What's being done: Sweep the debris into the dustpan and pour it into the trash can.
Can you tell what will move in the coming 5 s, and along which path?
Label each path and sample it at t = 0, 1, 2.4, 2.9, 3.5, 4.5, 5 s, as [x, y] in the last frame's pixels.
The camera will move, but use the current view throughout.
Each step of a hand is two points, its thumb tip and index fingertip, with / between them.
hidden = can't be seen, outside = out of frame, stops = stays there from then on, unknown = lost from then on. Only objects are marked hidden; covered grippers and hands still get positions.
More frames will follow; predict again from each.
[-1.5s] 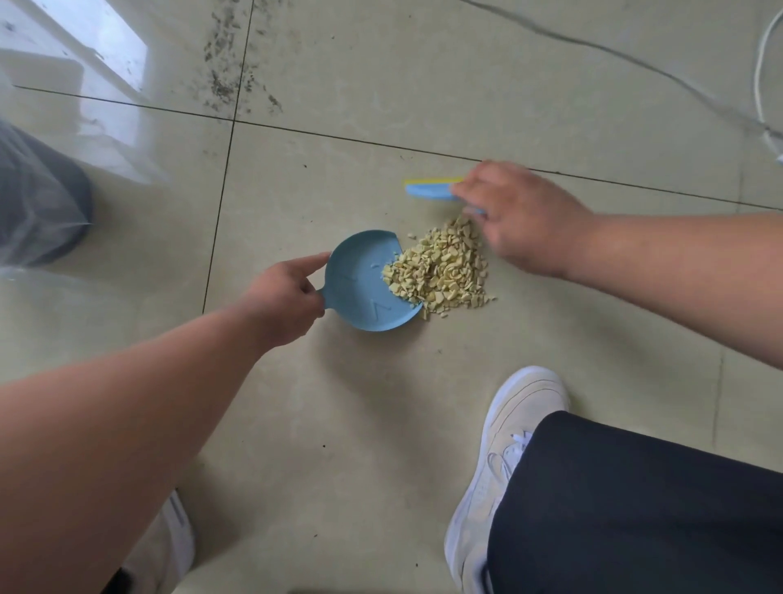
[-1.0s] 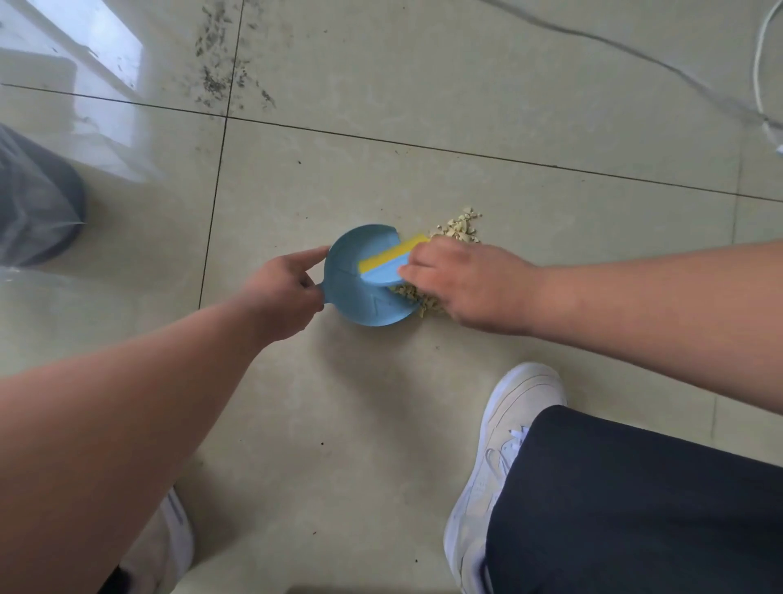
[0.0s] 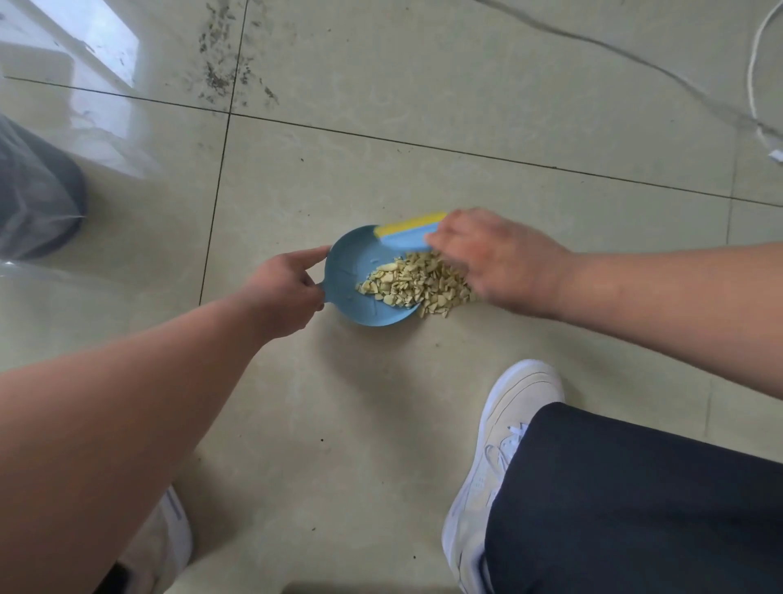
blue plastic dustpan: [368, 277] [370, 281] [367, 272] [364, 214] outside outside outside
blue hand brush with yellow bristles: [414, 233] [450, 211] [407, 237] [492, 194] outside outside outside
pale yellow flaky debris: [420, 280] [425, 284] [392, 284] [392, 232] outside outside outside
left hand: [325, 285]/[338, 241] [330, 291]/[338, 246] [315, 289]/[328, 242] [299, 257]/[311, 187] outside outside outside
right hand: [459, 256]/[436, 239] [477, 231]/[471, 219] [438, 246]/[424, 233] [549, 135]/[538, 159] unknown

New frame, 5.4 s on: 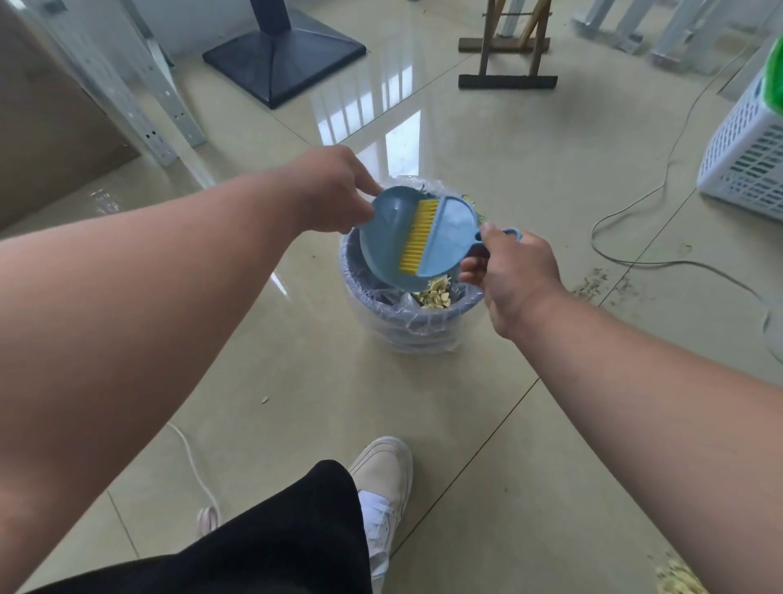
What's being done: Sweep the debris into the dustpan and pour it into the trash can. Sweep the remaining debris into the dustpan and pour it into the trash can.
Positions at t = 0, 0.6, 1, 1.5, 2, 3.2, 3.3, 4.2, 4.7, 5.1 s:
blue plastic dustpan: [393, 236] [383, 246] [380, 237] [391, 227] [739, 294] [641, 502] [628, 519] [615, 556] [664, 587] [670, 589]
blue hand brush with yellow bristles: [440, 236] [439, 256] [439, 251] [464, 248] outside outside outside outside outside outside
pale yellow flaky debris: [434, 294] [434, 294] [434, 294] [434, 294] [434, 294] [434, 294] [434, 294] [434, 294] outside [688, 577]
left hand: [365, 208]/[388, 194] [343, 213]/[368, 207] [348, 207]/[371, 197] [352, 200]/[381, 183] [685, 244]/[741, 230] [610, 492]/[620, 463] [591, 506]/[608, 479] [590, 541]/[575, 506] [640, 573]/[615, 536] [652, 582]/[638, 555]
right hand: [488, 227]/[477, 242] [474, 243]/[461, 257] [478, 242]/[468, 255] [512, 237]/[500, 255] outside outside outside outside outside outside

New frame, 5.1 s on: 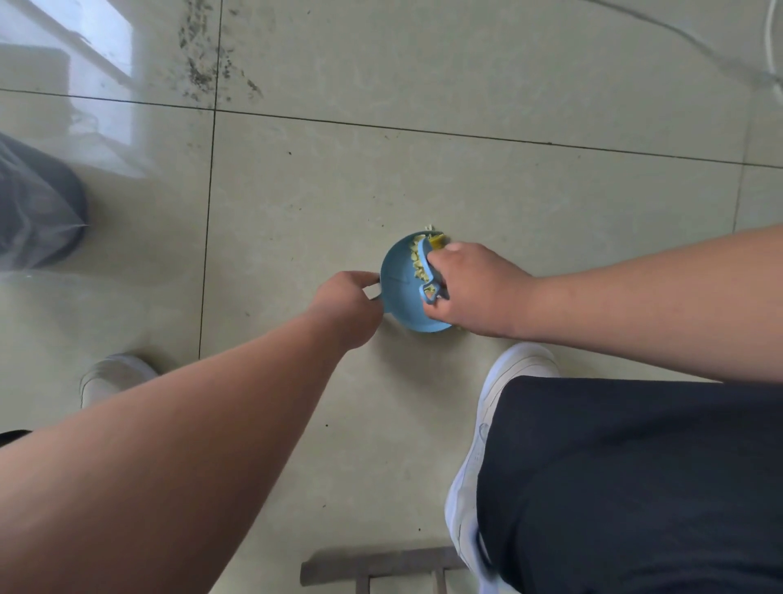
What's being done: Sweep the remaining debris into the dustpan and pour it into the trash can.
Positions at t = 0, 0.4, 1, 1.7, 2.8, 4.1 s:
blue plastic dustpan: [409, 284] [414, 284] [378, 220] outside outside outside
blue hand brush with yellow bristles: [427, 261] [428, 258] [468, 158] hidden outside outside
pale yellow flaky debris: [423, 262] [423, 285] [403, 209] outside outside [478, 326]
left hand: [386, 293]/[383, 276] [379, 297]/[389, 276] [300, 258]/[330, 242] unknown
right hand: [423, 292]/[446, 282] [433, 280]/[452, 280] [504, 103]/[510, 117] unknown

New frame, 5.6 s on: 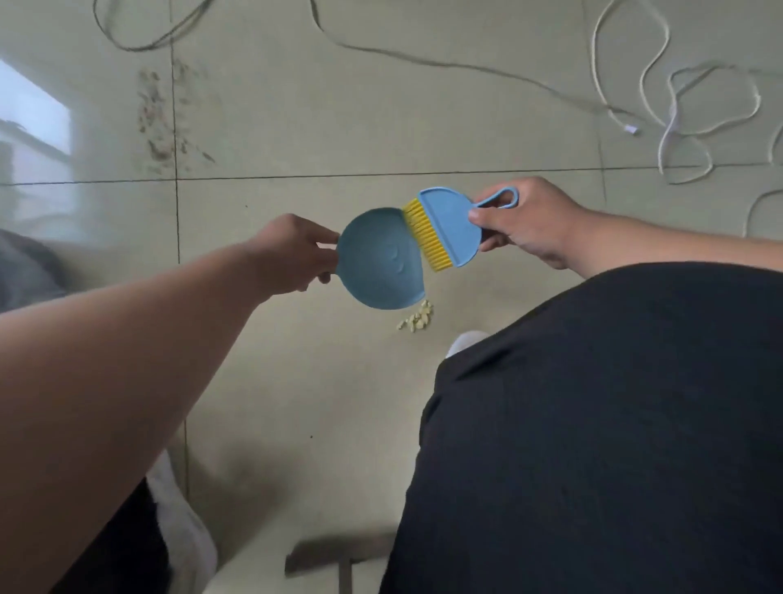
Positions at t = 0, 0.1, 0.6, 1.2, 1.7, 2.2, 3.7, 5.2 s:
blue plastic dustpan: [379, 258] [376, 273] [348, 338] [335, 339] [320, 314] [320, 294] [316, 290] [345, 293]
blue hand brush with yellow bristles: [445, 228] [437, 242] [425, 320] [403, 269] [407, 296] [402, 185] [358, 244] [409, 216]
pale yellow flaky debris: [418, 318] [418, 318] [418, 318] [418, 318] [418, 318] [418, 318] [418, 318] [335, 299]
left hand: [337, 259]/[360, 250] [334, 275]/[355, 266] [312, 330]/[328, 325] [294, 336]/[313, 324] [282, 319]/[295, 311] [280, 309]/[265, 330] [274, 304]/[254, 316] [303, 309]/[296, 326]
right hand: [472, 218]/[472, 219] [463, 233]/[461, 234] [422, 306]/[422, 308] [402, 254]/[401, 255] [404, 282]/[400, 283] [424, 170]/[425, 168] [387, 246]/[374, 244] [425, 218]/[420, 207]

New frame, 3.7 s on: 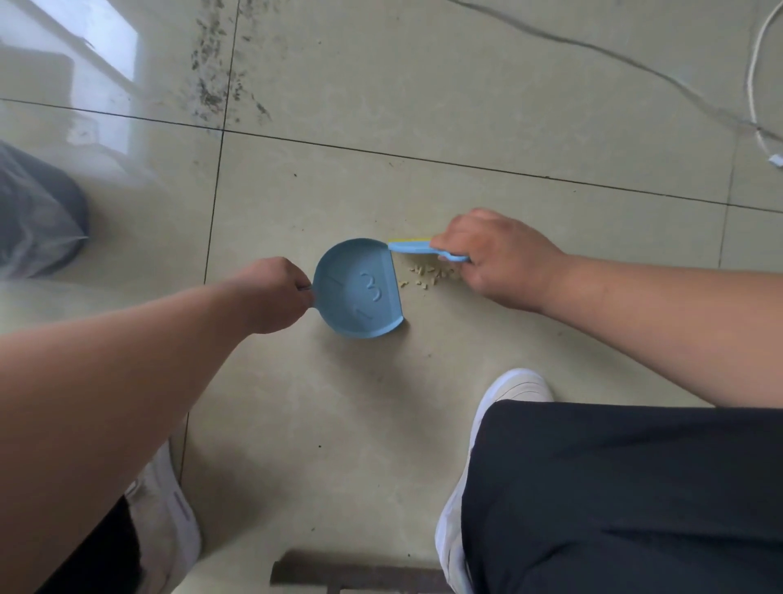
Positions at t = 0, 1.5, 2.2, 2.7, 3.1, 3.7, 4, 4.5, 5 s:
blue plastic dustpan: [357, 288] [388, 298] [376, 296] [350, 284] [338, 285] [340, 252] [330, 241] [365, 277] [391, 334]
blue hand brush with yellow bristles: [418, 247] [487, 225] [434, 249] [399, 271] [478, 182] [458, 166] [414, 166] [440, 211] [478, 322]
pale yellow flaky debris: [429, 274] [374, 309] [362, 309] [338, 296] [330, 296] [339, 270] [331, 259] [359, 310] [383, 363]
left hand: [307, 295]/[283, 307] [339, 307]/[327, 325] [325, 314]/[314, 330] [295, 305]/[295, 322] [281, 309]/[282, 326] [289, 277]/[277, 295] [277, 260]/[263, 275] [314, 285]/[300, 303] [341, 342]/[329, 359]
right hand: [454, 257]/[437, 250] [508, 232]/[503, 217] [450, 261]/[446, 259] [410, 285]/[417, 285] [491, 197]/[497, 207] [473, 180]/[479, 190] [431, 190]/[420, 170] [456, 228]/[445, 216] [486, 337]/[494, 335]

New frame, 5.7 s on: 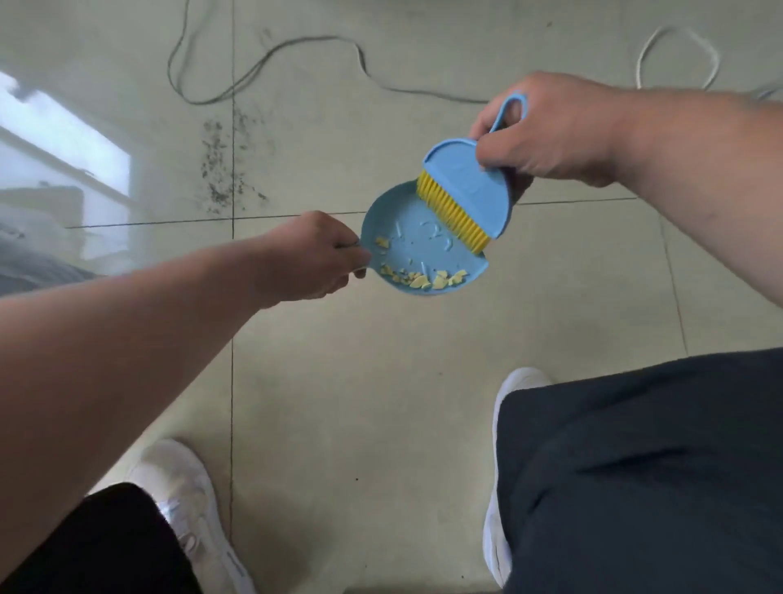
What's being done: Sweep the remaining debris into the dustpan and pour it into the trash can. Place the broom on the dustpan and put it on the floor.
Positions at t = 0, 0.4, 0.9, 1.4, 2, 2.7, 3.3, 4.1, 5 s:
blue plastic dustpan: [416, 240] [152, 62] outside outside outside outside hidden hidden hidden
blue hand brush with yellow bristles: [466, 191] outside outside outside outside hidden hidden hidden hidden
pale yellow flaky debris: [420, 278] [278, 171] outside outside stops
left hand: [362, 260]/[353, 282] [24, 126]/outside outside outside outside outside unknown
right hand: [487, 155]/[475, 169] outside outside outside outside unknown

